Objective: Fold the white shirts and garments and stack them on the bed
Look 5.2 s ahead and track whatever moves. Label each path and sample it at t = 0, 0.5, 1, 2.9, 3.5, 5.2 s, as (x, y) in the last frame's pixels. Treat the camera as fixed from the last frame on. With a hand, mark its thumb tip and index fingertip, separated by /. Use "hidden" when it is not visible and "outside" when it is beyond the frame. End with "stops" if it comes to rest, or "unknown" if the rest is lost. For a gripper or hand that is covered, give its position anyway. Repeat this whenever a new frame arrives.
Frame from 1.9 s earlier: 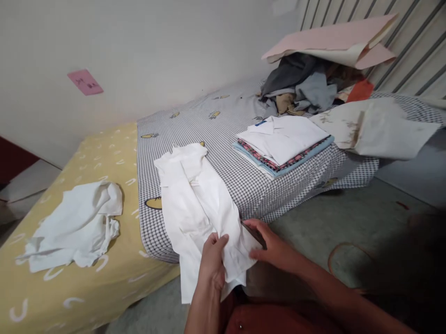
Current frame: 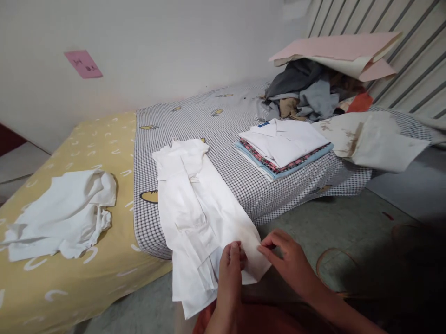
white shirt: (203, 221) (199, 220) (200, 224) hidden (199, 210) (197, 224)
left hand: (236, 239)/(242, 244) (230, 239)/(232, 243) (236, 240)/(236, 244) unknown
right hand: (258, 245)/(263, 253) (264, 223)/(256, 225) (237, 227)/(229, 221) (228, 172)/(225, 174) stops

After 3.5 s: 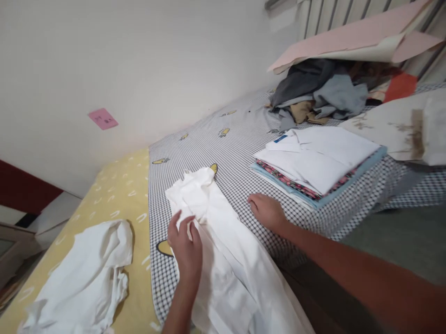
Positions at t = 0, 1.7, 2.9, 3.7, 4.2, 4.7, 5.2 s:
white shirt: (226, 262) (226, 271) (225, 267) (228, 268) (229, 264) (225, 263) (226, 265)
left hand: (190, 224)/(193, 218) outside (167, 204)/(166, 205) outside outside/(197, 332) outside outside
right hand: (253, 203)/(249, 203) (254, 204)/(250, 203) (253, 203)/(250, 203) (255, 208)/(251, 206) (287, 279)/(261, 280) (285, 330)/outside (284, 312)/(283, 328)

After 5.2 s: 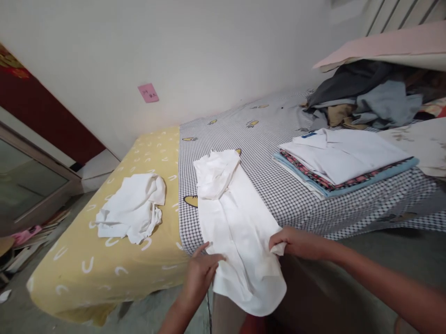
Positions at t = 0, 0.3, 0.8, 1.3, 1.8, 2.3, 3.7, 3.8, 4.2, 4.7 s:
white shirt: (235, 221) (230, 200) (228, 200) (226, 199) (228, 199) (227, 197) (227, 195) (227, 194) (226, 196) (225, 198)
left hand: (216, 259)/(227, 260) (213, 201)/(212, 202) (207, 199)/(203, 204) (201, 200)/(198, 190) (216, 193)/(217, 193) (211, 197)/(210, 197) (209, 201)/(211, 196) (211, 201)/(212, 197) (195, 193)/(199, 187) (200, 206)/(204, 197)
right hand: (277, 251)/(273, 260) (246, 187)/(245, 188) (247, 187)/(245, 187) (245, 188)/(245, 183) (246, 188)/(245, 182) (248, 187)/(246, 183) (229, 207)/(223, 202) (227, 210)/(221, 201) (226, 208)/(220, 199) (235, 202)/(228, 188)

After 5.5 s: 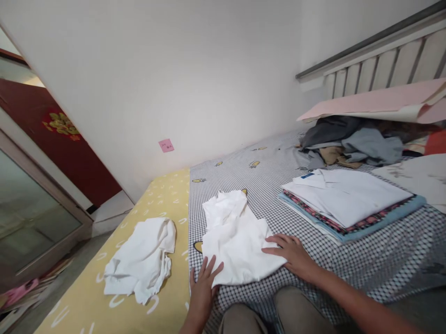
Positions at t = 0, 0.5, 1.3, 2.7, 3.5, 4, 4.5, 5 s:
white shirt: (236, 239) (245, 267) (237, 240) (233, 235) (232, 236) (233, 238) stops
left hand: (210, 284)/(221, 265) outside/(223, 313) (207, 222)/(204, 224) (236, 235)/(229, 226) (236, 236)/(229, 226) (237, 237)/(230, 226) (236, 241)/(231, 227) (233, 240)/(228, 227)
right hand: (280, 257)/(262, 251) (299, 281)/(292, 287) (247, 215)/(247, 208) (276, 247)/(272, 243) (276, 239)/(277, 245) (270, 235)/(276, 245) (234, 233)/(229, 221) (236, 234)/(233, 224)

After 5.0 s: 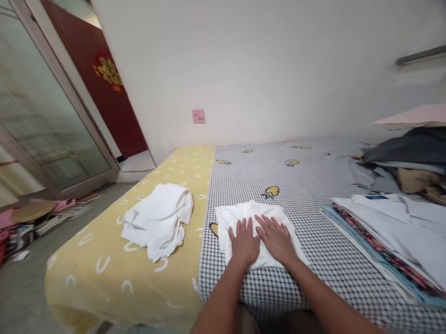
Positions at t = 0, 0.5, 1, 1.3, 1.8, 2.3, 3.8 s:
left hand: (254, 234)/(249, 218) (218, 230)/(218, 220) (217, 253)/(220, 253) (240, 267)/(233, 259) (240, 255)/(234, 270) (241, 258)/(226, 268) (227, 258)/(229, 276)

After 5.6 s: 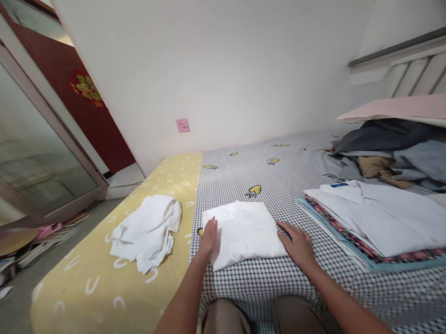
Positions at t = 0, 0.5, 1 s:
left hand: (211, 223)/(214, 218) (196, 243)/(193, 233) (196, 243)/(193, 232)
right hand: (279, 230)/(275, 223) (259, 257)/(236, 234) (255, 259)/(231, 239)

